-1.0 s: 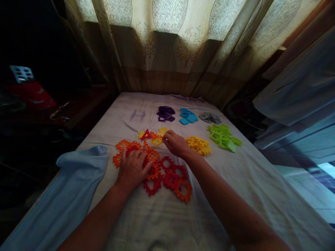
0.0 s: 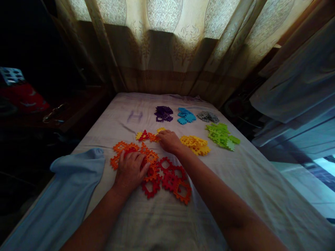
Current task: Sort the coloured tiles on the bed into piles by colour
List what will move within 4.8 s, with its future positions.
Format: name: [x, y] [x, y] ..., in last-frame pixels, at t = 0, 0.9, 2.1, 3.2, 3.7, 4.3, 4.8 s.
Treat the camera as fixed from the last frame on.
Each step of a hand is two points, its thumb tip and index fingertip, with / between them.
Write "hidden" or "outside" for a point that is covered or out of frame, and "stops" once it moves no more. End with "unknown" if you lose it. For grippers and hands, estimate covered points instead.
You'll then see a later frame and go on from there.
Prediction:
yellow square tile: [161, 130] [165, 135] [179, 126] hidden hidden hidden hidden
yellow square tile: hidden [159, 142] [169, 139] [176, 135] hidden hidden hidden
small yellow tile: [139, 135] [139, 135] [139, 135] [139, 135] [139, 135] [138, 136] [164, 130]
right hand: [160, 140]/[156, 138] [162, 145]/[163, 143] [184, 124]/[184, 126] [176, 137]/[175, 133] [146, 137]/[143, 129] [142, 136]/[145, 133] [167, 126]/[167, 126]

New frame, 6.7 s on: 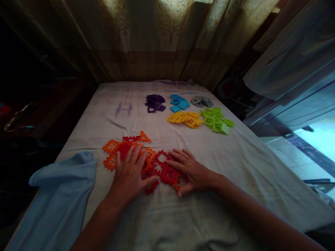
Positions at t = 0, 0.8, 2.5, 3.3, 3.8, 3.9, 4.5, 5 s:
orange square frame tile: [181, 183] [160, 147] hidden [188, 142] [188, 142] [188, 142] hidden hidden
pile of mostly red tiles: [149, 164] [138, 155] [145, 158] stops
left hand: [155, 174]/[147, 152] [116, 146]/[109, 140] [113, 161]/[117, 154] [134, 163]/[131, 154] [133, 166]/[133, 155] [128, 166]/[128, 154] [133, 172]/[134, 165] [130, 168]/[130, 166]
right hand: [176, 195]/[164, 162] [169, 146]/[168, 139] [183, 147]/[181, 141] [153, 159]/[148, 157] [193, 135]/[192, 133] [193, 136]/[192, 134] [181, 142]/[176, 139] [181, 142]/[177, 139]

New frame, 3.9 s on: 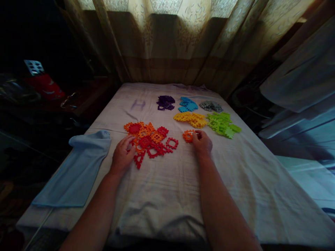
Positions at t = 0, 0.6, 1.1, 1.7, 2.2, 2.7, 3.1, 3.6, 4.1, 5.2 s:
orange square frame tile: hidden hidden hidden [153, 146] [189, 132] [189, 135] [189, 135] [189, 135] hidden hidden
orange lattice square tile: hidden hidden hidden hidden [156, 137] [156, 137] [153, 137] [157, 136] [190, 133] [188, 134]
left hand: [134, 146]/[135, 138] [136, 153]/[139, 149] [135, 149]/[136, 148] [145, 149]/[145, 141] [148, 148]/[147, 138] [126, 131]/[128, 129] [133, 135]/[133, 130] [134, 137]/[134, 130] [136, 138]/[136, 132] [133, 143]/[129, 135]
right hand: [194, 133]/[194, 132] [181, 136]/[178, 133] [181, 135]/[178, 133] [157, 145]/[157, 146] [196, 131]/[193, 136] [166, 138]/[165, 134] [152, 142]/[156, 140] [160, 137]/[161, 142] [200, 131]/[196, 137] [153, 144]/[151, 142]

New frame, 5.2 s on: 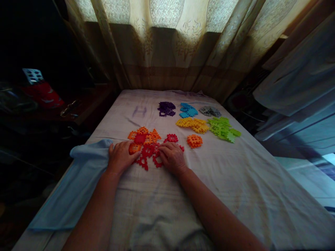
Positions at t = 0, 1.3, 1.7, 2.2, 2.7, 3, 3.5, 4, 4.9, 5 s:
orange square tile: [135, 149] [184, 138] [196, 140] [196, 140] [196, 140] [196, 140] hidden hidden hidden hidden
orange lattice tile: hidden [148, 140] [148, 140] [148, 140] [144, 143] [159, 145] [189, 140] [195, 141] [195, 141] hidden
orange triangle tile: [155, 135] [155, 135] [155, 135] [155, 135] [155, 135] [155, 135] [155, 135] [156, 136] [163, 134] [174, 138]
left hand: [138, 151]/[133, 143] [154, 158]/[154, 147] [151, 153]/[153, 149] [141, 149]/[145, 144] [142, 148]/[139, 142] [154, 151]/[152, 141] [152, 149]/[152, 141] [150, 139]/[154, 134] [162, 137]/[162, 134] [171, 139]/[170, 136]
right hand: [159, 151]/[156, 150] [187, 138]/[186, 144] [203, 138]/[202, 143] [187, 140]/[186, 144] [179, 143]/[178, 147] [170, 145]/[168, 141] [192, 138]/[188, 135] [204, 139]/[201, 139] [199, 135]/[196, 133] [191, 138]/[189, 134]

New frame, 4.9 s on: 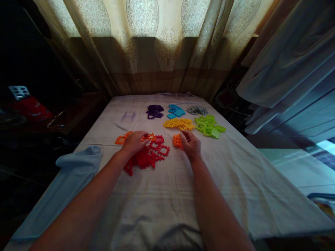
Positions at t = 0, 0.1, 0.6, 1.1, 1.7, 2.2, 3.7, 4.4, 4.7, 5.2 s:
orange triangle tile: [150, 137] [160, 139] [182, 139] hidden hidden hidden hidden hidden hidden hidden
orange lattice tile: hidden [130, 135] [130, 135] [143, 139] [177, 137] [181, 140] hidden hidden hidden hidden
orange square tile: [120, 140] [120, 140] [120, 140] [120, 140] [120, 140] [120, 140] [120, 140] [123, 140] [126, 135] [181, 137]
left hand: [148, 140]/[148, 136] [156, 141]/[155, 137] [152, 139]/[152, 135] [140, 142]/[143, 140] [175, 139]/[171, 133] [159, 135]/[156, 129] [158, 136]/[156, 128] [127, 143]/[122, 140] [131, 138]/[126, 133] [181, 142]/[176, 132]
right hand: [181, 135]/[179, 133] [172, 138]/[172, 134] [190, 133]/[189, 131] [191, 136]/[189, 136] [197, 135]/[193, 134] stops

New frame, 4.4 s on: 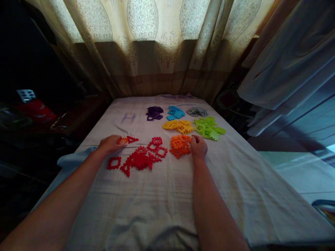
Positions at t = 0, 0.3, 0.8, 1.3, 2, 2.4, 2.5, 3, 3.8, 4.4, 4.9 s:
red triangle tile: [132, 139] [132, 139] [132, 139] [132, 139] [132, 139] [132, 139] [132, 139] [132, 142] [184, 144] [186, 147] [186, 147]
orange square tile: [122, 141] [125, 136] [179, 139] hidden hidden hidden hidden hidden hidden hidden hidden
pile of orange tiles: [180, 145] [180, 145] [181, 145] [176, 145] [152, 136] [146, 129] stops
pile of mostly red tiles: [142, 158] [142, 158] [142, 158] [142, 159] [129, 166] [130, 167] [130, 167] [131, 165] [147, 154] [144, 157] [144, 157]
red square frame tile: hidden hidden hidden hidden hidden hidden hidden hidden [159, 151] [159, 151] [168, 148]
left hand: [126, 144]/[121, 141] [130, 139]/[125, 135] [179, 144]/[174, 134] [165, 154]/[163, 143] [153, 162]/[152, 153] [153, 162]/[152, 154] [153, 162]/[152, 154] [144, 162]/[145, 152] [140, 159]/[137, 149] [133, 156]/[135, 151] [134, 157]/[135, 151]
right hand: [193, 138]/[190, 136] [192, 137]/[189, 136] [193, 136]/[189, 135] [179, 138]/[182, 135] [151, 135]/[152, 129] [145, 125]/[148, 120] [144, 125]/[146, 119] [134, 144]/[131, 144] [186, 147]/[183, 146] [162, 153]/[161, 149] [173, 147]/[170, 143]

